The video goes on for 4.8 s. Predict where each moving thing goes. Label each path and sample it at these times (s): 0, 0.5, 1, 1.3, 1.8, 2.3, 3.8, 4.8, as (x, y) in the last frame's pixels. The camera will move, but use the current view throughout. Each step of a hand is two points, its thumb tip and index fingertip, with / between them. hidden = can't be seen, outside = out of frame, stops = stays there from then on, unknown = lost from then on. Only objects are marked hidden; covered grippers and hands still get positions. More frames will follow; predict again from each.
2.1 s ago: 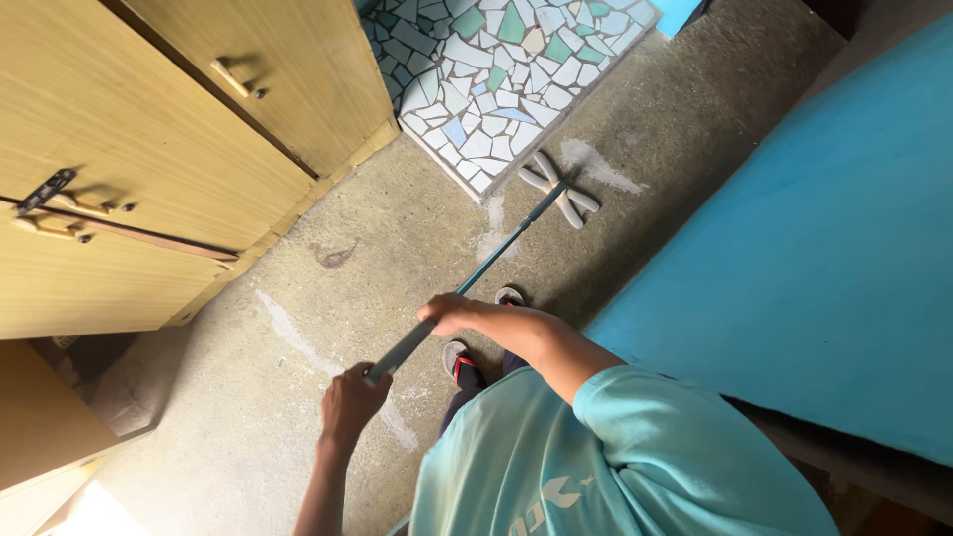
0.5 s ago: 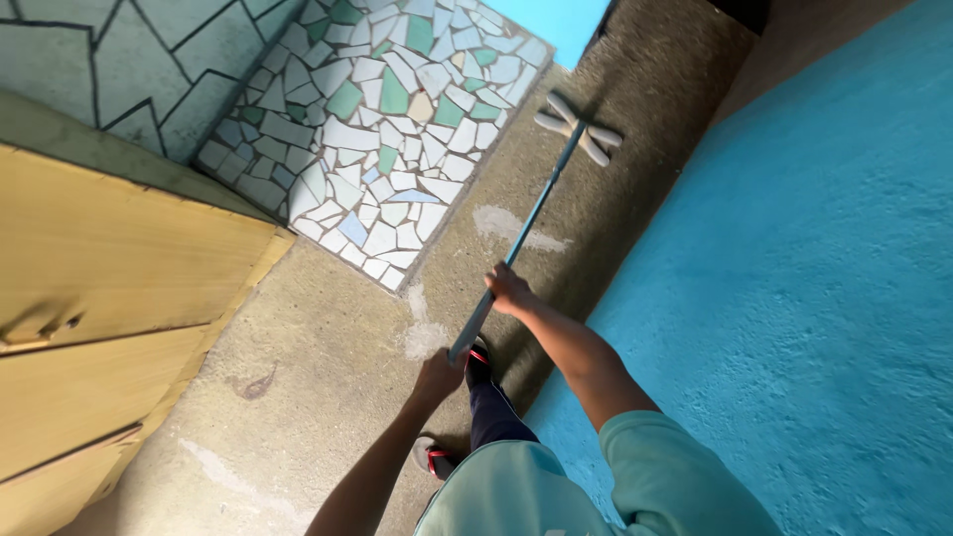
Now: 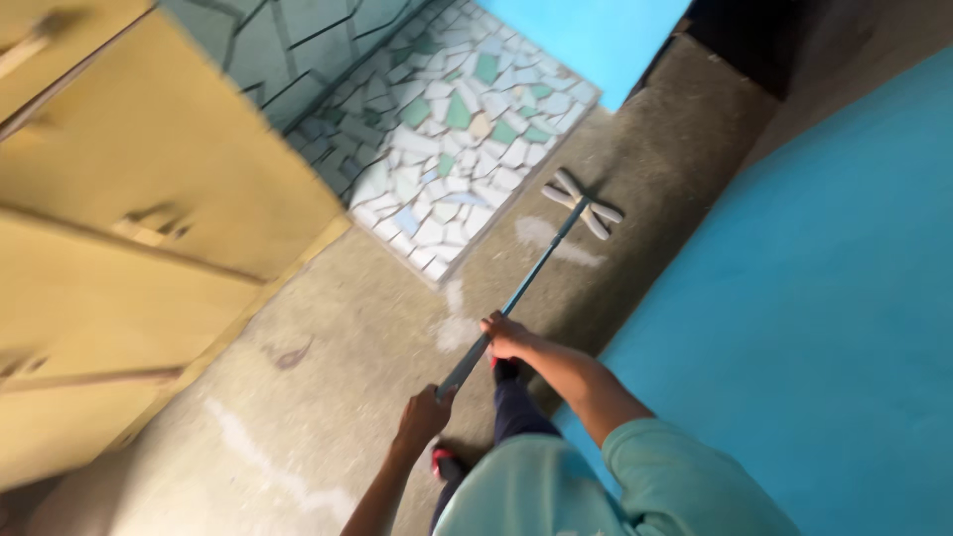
long-handled mop with X-shaped head: (526, 283) (429, 412) (442, 392) (483, 341) (517, 318) (517, 320) (426, 435) (456, 408)
left hand: (453, 386)/(439, 397) outside (336, 518)/(330, 518) (392, 447)/(380, 446) (443, 424)/(433, 424) (453, 434)/(440, 435) outside (380, 525)/(368, 522)
right hand: (487, 345)/(482, 326) (385, 475)/(384, 470) (405, 446)/(404, 436) (452, 397)/(439, 377) (483, 377)/(473, 351) (484, 383)/(479, 361) (397, 506)/(373, 474) (424, 472)/(409, 445)

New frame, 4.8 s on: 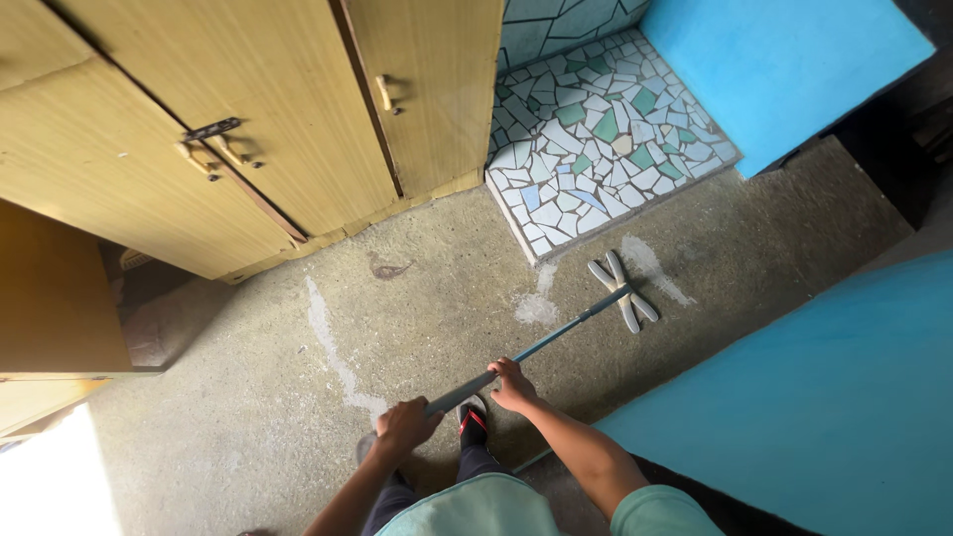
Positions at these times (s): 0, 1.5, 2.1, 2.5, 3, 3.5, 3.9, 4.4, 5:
long-handled mop with X-shaped head: (538, 344) (432, 386) (494, 378) (458, 388) (307, 450) (233, 470) (303, 415) (363, 381) (335, 399)
left hand: (444, 413)/(427, 411) (301, 435)/(294, 442) (386, 448)/(377, 445) (356, 448)/(346, 439) outside/(147, 524) outside (160, 514)/(160, 511) (252, 472)/(249, 464) (218, 476)/(226, 469)
right hand: (486, 391)/(481, 362) (384, 429)/(376, 398) (440, 418)/(446, 389) (405, 420)/(415, 392) (254, 484)/(262, 474) outside/(179, 524) (246, 465)/(247, 453) (316, 422)/(316, 409) (298, 427)/(301, 416)

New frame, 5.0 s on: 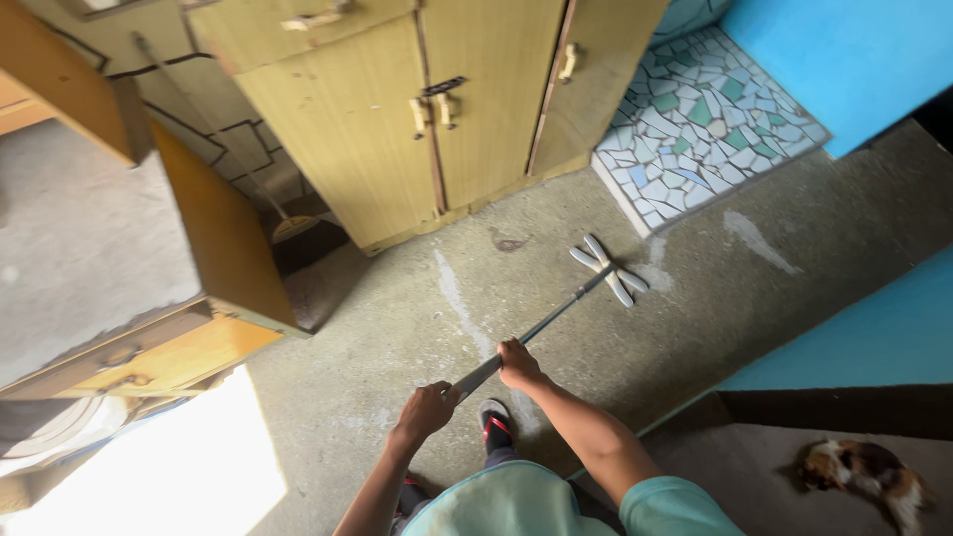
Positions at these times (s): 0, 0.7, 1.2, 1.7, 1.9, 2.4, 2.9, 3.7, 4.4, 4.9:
long-handled mop with X-shaped head: (539, 326) (427, 407) (465, 375) (534, 329) (550, 318) (548, 324) (477, 369) (544, 322) (544, 324) (454, 362)
left hand: (458, 389)/(452, 389) (269, 500)/(270, 504) (333, 445)/(330, 446) (453, 398)/(442, 391) (474, 398)/(462, 385) (462, 405)/(446, 393) (337, 478)/(328, 483) (454, 402)/(450, 391) (456, 400)/(449, 385) (336, 456)/(324, 434)
right hand: (497, 358)/(497, 348) (365, 472)/(364, 461) (415, 431)/(401, 406) (487, 384)/(489, 342) (502, 381)/(503, 337) (510, 374)/(495, 346) (436, 439)/(414, 410) (504, 376)/(494, 349) (488, 367)/(479, 353) (401, 400)/(405, 399)

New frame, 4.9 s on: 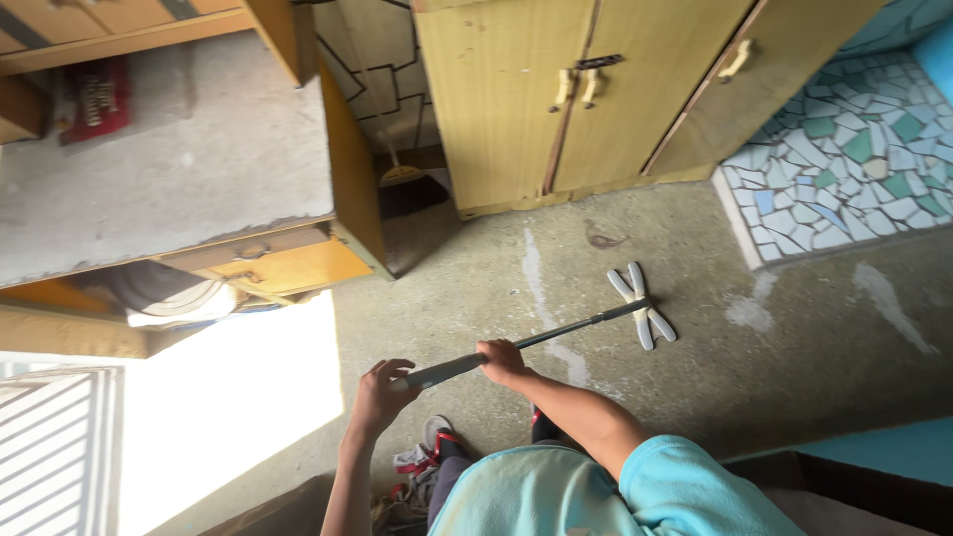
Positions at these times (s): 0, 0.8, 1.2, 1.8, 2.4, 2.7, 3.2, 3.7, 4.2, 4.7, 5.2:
long-handled mop with X-shaped head: (539, 337) (507, 323) (561, 297) (638, 297) (561, 320) (502, 344) (537, 331) (618, 296) (629, 299) (546, 323) (531, 325)
left hand: (418, 388)/(411, 365) (379, 362)/(377, 356) (433, 333)/(428, 329) (551, 366)/(539, 359) (467, 378)/(457, 342) (375, 411)/(360, 384) (421, 396)/(400, 395) (515, 353)/(493, 340) (531, 355)/(516, 342) (433, 377)/(415, 365) (418, 372)/(405, 368)
right hand: (476, 356)/(479, 356) (446, 359)/(449, 354) (493, 323)/(493, 326) (579, 330)/(583, 329) (495, 339)/(504, 341) (433, 381)/(434, 379) (469, 372)/(467, 370) (549, 333)/(562, 307) (564, 329)/(580, 306) (487, 363)/(485, 344) (465, 355)/(467, 353)

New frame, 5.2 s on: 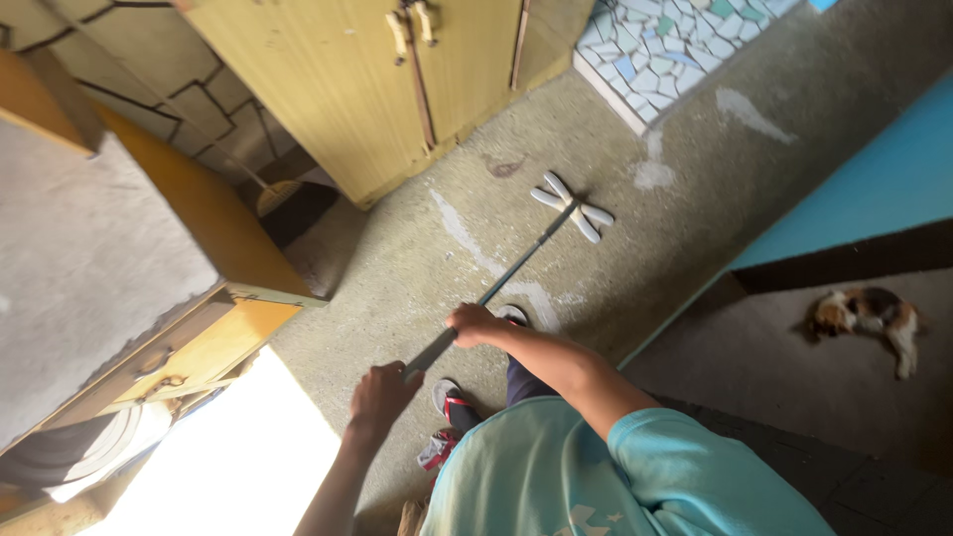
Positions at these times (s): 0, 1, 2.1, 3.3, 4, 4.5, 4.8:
long-handled mop with X-shaped head: (502, 278) (601, 196) (564, 258) (644, 221) (677, 195) (662, 210) (626, 223)
left hand: (421, 373)/(407, 376) (529, 276)/(510, 276) (482, 333)/(471, 341) (569, 289)/(550, 288) (612, 257)/(604, 270) (610, 269)/(602, 282) (563, 280)/(557, 293)
right hand: (456, 336)/(458, 333) (550, 244)/(548, 237) (518, 301)/(511, 294) (581, 245)/(610, 237) (624, 223)/(648, 217) (623, 234)/(624, 236) (586, 244)/(587, 248)

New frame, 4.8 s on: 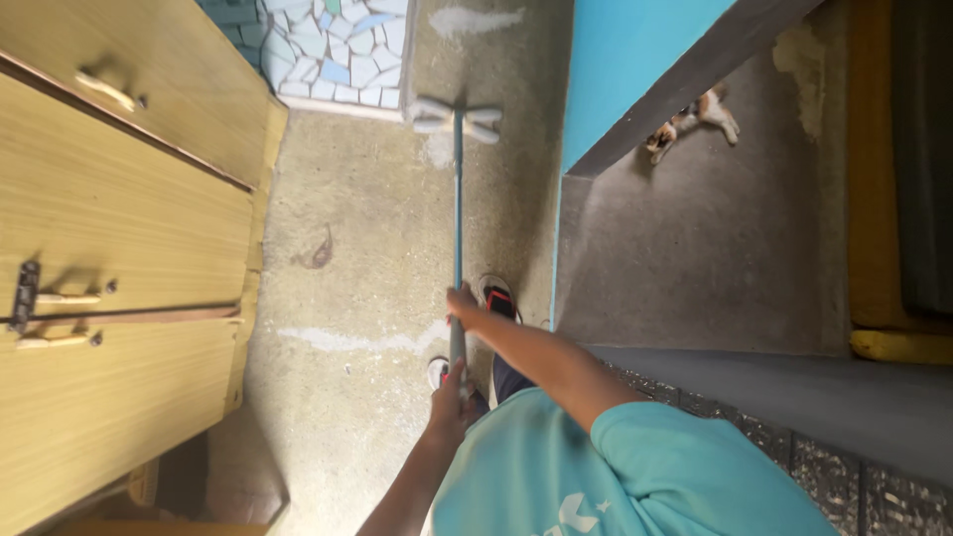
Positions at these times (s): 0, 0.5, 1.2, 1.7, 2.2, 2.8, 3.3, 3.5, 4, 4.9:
long-handled mop with X-shaped head: (459, 241) (437, 242) (458, 127) (473, 114) (467, 193) (473, 202) (479, 127) (481, 87) (487, 53) (535, 64)
left hand: (459, 362)/(466, 372) (430, 343)/(447, 359) (451, 234)/(471, 248) (481, 224)/(495, 247) (472, 334)/(476, 356) (447, 341)/(435, 348) (446, 250)/(436, 267) (454, 216)/(444, 231) (466, 164)/(455, 177) (539, 183)/(534, 189)
right hand: (446, 285)/(450, 282) (425, 273)/(431, 276) (447, 171)/(445, 183) (484, 163)/(462, 139) (480, 260)/(457, 259) (478, 266)/(470, 263) (474, 206)/(477, 198) (476, 166)/(476, 161) (478, 134)/(481, 129) (529, 140)/(524, 136)

